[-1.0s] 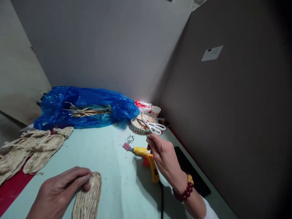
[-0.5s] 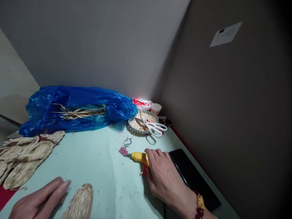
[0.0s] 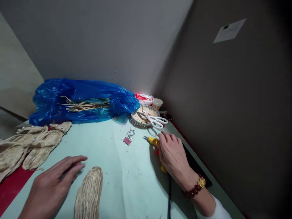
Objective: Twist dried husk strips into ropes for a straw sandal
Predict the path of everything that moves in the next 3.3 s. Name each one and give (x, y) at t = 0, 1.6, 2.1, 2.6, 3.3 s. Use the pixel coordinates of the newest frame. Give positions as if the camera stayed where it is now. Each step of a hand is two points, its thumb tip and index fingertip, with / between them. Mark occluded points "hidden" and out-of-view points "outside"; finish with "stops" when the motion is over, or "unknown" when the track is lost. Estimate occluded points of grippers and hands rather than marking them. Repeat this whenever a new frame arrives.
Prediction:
yellow hot glue gun: (156, 145) (161, 151) stops
plain woven straw sole: (89, 196) hidden (24, 211) (71, 188) (91, 180)

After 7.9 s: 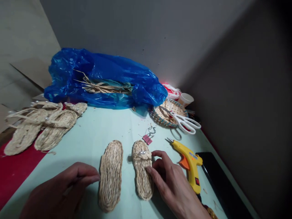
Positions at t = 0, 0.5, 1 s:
right hand: (150, 168)/(150, 159) (149, 169)/(151, 166) (149, 173)/(151, 166)

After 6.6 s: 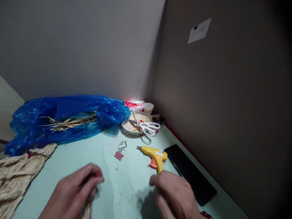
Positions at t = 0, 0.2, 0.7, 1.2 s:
yellow hot glue gun: (156, 156) (157, 156) (156, 158) (179, 168)
left hand: (102, 175)/(99, 186) (110, 146)/(110, 150) (107, 158)/(113, 146) (137, 169)/(136, 153)
right hand: (162, 185)/(151, 187) (163, 171)/(163, 160) (163, 176)/(158, 158) (196, 177)/(193, 168)

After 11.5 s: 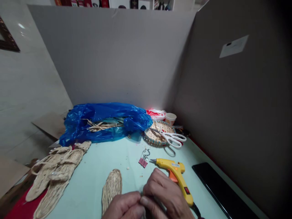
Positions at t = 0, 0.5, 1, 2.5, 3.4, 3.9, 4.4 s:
dried husk strip: hidden hidden (120, 165) (107, 107) (105, 109) (104, 113) hidden
pale dried husk piece: hidden hidden hidden hidden (100, 128) (97, 128) (105, 115)
blue plastic bag: (106, 122) (106, 122) (106, 122) (115, 121) (114, 121) (114, 120) hidden

